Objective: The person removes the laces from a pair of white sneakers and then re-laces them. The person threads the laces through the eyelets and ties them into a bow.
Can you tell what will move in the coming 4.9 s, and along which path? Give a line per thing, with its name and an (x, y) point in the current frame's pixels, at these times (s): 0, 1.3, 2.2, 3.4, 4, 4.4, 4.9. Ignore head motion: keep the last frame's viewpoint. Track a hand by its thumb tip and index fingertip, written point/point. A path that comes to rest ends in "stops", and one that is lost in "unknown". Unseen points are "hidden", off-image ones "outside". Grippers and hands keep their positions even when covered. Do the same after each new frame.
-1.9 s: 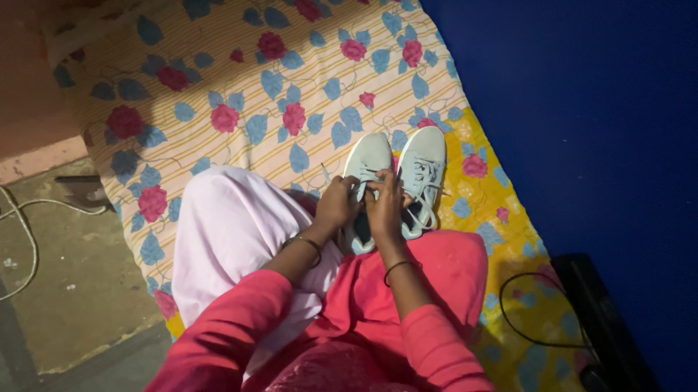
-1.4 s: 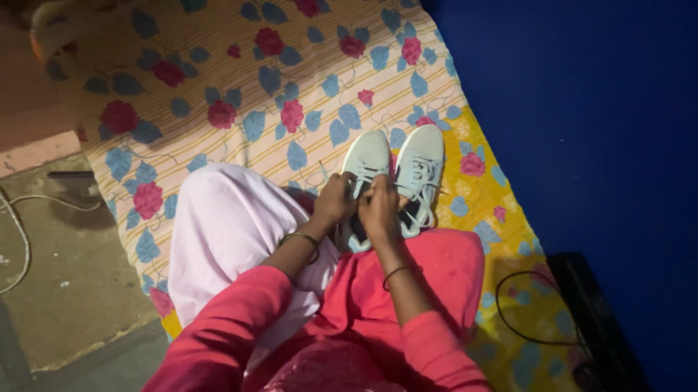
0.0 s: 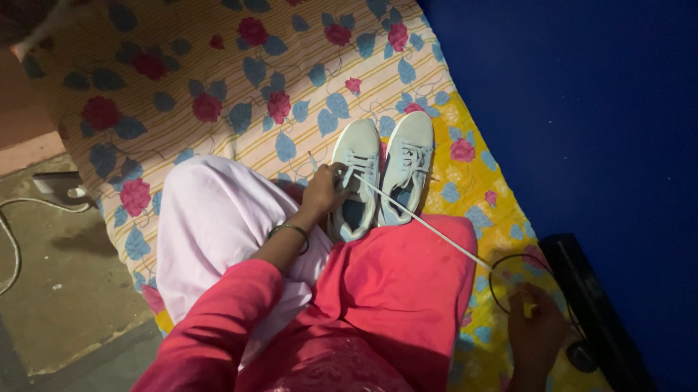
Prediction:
pale shoelace: (398, 206) (373, 185) (357, 174) (355, 175) (357, 175) (358, 177) (343, 167)
left hand: (347, 191)/(344, 169) (346, 190)/(344, 174) (350, 189)/(343, 177) (343, 189)/(342, 180) (342, 172)/(339, 175) (344, 174)/(339, 179) (285, 119)/(295, 123)
right hand: (514, 296)/(523, 289) (418, 198)/(417, 190) (354, 182)/(366, 176) (352, 181)/(370, 178) (351, 182)/(366, 180) (351, 185)/(356, 178) (364, 214)/(393, 190)

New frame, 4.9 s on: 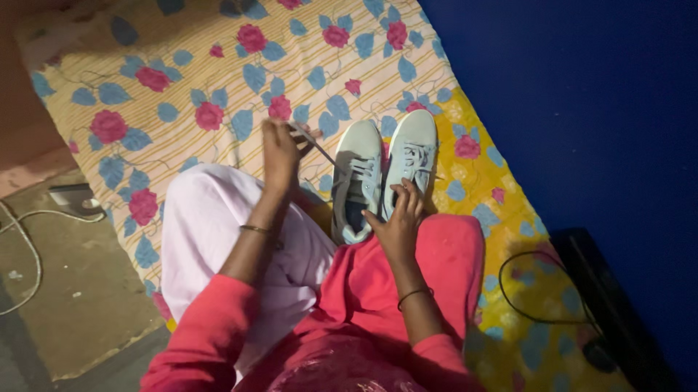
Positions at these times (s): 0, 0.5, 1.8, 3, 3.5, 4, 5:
pale shoelace: (340, 166) (336, 165) (369, 185) (379, 162) (367, 160) stops
left hand: (280, 120)/(290, 124) (285, 62)/(293, 71) (402, 161)/(407, 140) (360, 206)/(357, 197) (370, 201)/(367, 180) stops
right hand: (364, 212)/(392, 187) (363, 209)/(385, 189) (420, 169)/(410, 153) (447, 187)/(450, 179) (386, 177)/(384, 173) (382, 176)/(379, 171) (376, 181)/(381, 170)

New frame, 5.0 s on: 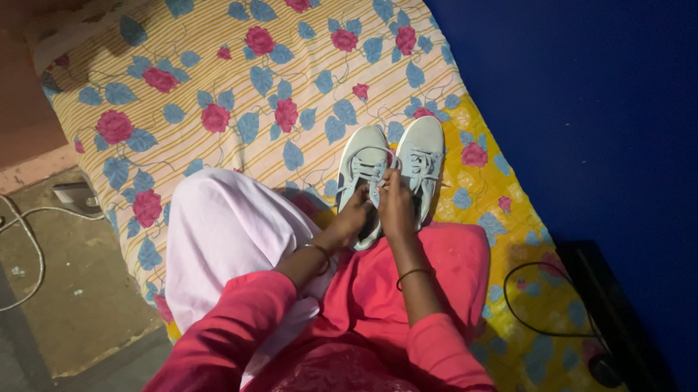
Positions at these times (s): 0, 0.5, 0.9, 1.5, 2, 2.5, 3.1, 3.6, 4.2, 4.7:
pale shoelace: (371, 167) (370, 171) (365, 172) (378, 211) (378, 212) (372, 187) (371, 175) stops
left hand: (374, 201)/(375, 186) (369, 194)/(368, 184) (374, 218)/(358, 209) (380, 316)/(385, 313) (372, 298)/(378, 294) (363, 210)/(366, 217) (362, 198)/(366, 186) (372, 187)/(370, 185) (374, 190)/(372, 189) (374, 190)/(371, 191)
right hand: (381, 186)/(386, 176) (375, 192)/(390, 173) (368, 206)/(389, 180) (371, 197)/(382, 174) (385, 212)/(379, 194) (380, 229)/(381, 208) (375, 195)/(383, 178) stops

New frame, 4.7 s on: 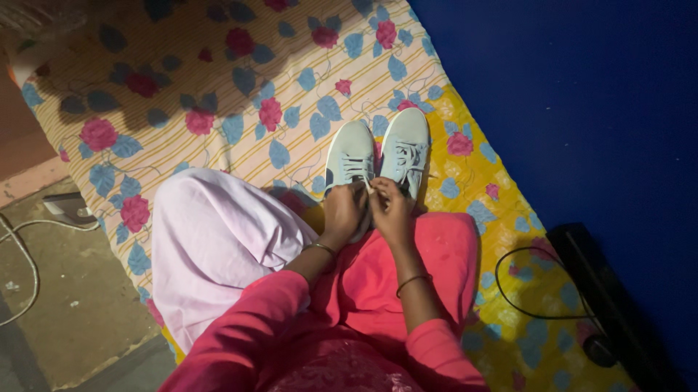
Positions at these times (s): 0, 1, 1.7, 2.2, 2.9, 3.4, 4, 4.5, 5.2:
pale shoelace: (359, 175) (374, 185) (365, 180) (367, 180) (364, 178) (364, 180) (356, 173) stops
left hand: (365, 190)/(363, 192) (304, 153)/(305, 154) (338, 199)/(338, 183) (329, 193)/(334, 189) (359, 187)/(361, 187) (345, 171)/(352, 173) (339, 178)/(326, 158) (343, 180)/(335, 180) (351, 185)/(338, 181)
right hand: (371, 192)/(375, 182) (504, 164)/(508, 174) (374, 194)/(379, 189) (388, 197)/(392, 198) (367, 194)/(368, 190) (395, 183)/(386, 180) (379, 184)/(391, 169) (371, 190)/(372, 187) (361, 194)/(370, 189)

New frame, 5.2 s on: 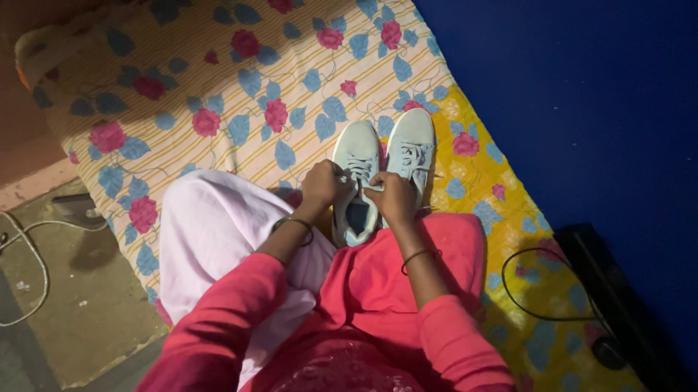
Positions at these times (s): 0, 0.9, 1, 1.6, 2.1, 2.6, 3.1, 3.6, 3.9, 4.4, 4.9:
pale shoelace: (358, 174) (360, 169) (363, 171) (357, 177) (350, 175) (364, 170) (368, 173) stops
left hand: (353, 182)/(340, 178) (338, 180)/(336, 176) (360, 186)/(356, 181) (360, 135)/(362, 145) (295, 161)/(288, 160) (379, 140)/(394, 123) (384, 153)/(401, 124) (387, 144)/(382, 143) (382, 151)/(380, 143) (375, 153)/(378, 145) (389, 145)/(386, 145)
right hand: (363, 190)/(372, 185) (382, 186)/(382, 193) (377, 179)/(374, 187) (372, 183)/(371, 181) (383, 199)/(383, 201) (379, 154)/(386, 145) (387, 147)/(389, 136) (392, 138)/(392, 134) (388, 143)/(390, 139) (419, 137)/(420, 129) (375, 176)/(384, 157)

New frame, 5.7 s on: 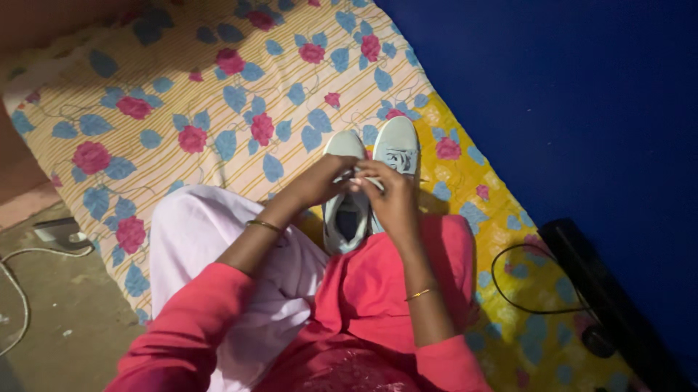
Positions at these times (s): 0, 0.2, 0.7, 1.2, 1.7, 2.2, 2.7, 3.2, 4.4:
pale shoelace: (350, 183) (351, 188) (358, 197) (358, 195) (367, 179) (353, 185) (356, 190) (356, 189) (362, 192)
left hand: (354, 188)/(365, 168) (320, 178)/(330, 171) (345, 199)/(347, 180) (354, 206)/(356, 193) (361, 206)/(364, 191) (361, 198)/(358, 204) (348, 185)/(346, 183) (337, 173)/(338, 183) (366, 194)/(364, 186)
right hand: (362, 181)/(364, 167) (390, 189)/(395, 174) (368, 214)/(373, 196) (375, 205)/(373, 210) (381, 173)/(386, 178) (360, 210)/(366, 197) (391, 204)/(389, 214) (402, 203)/(396, 205) (369, 198)/(381, 190)

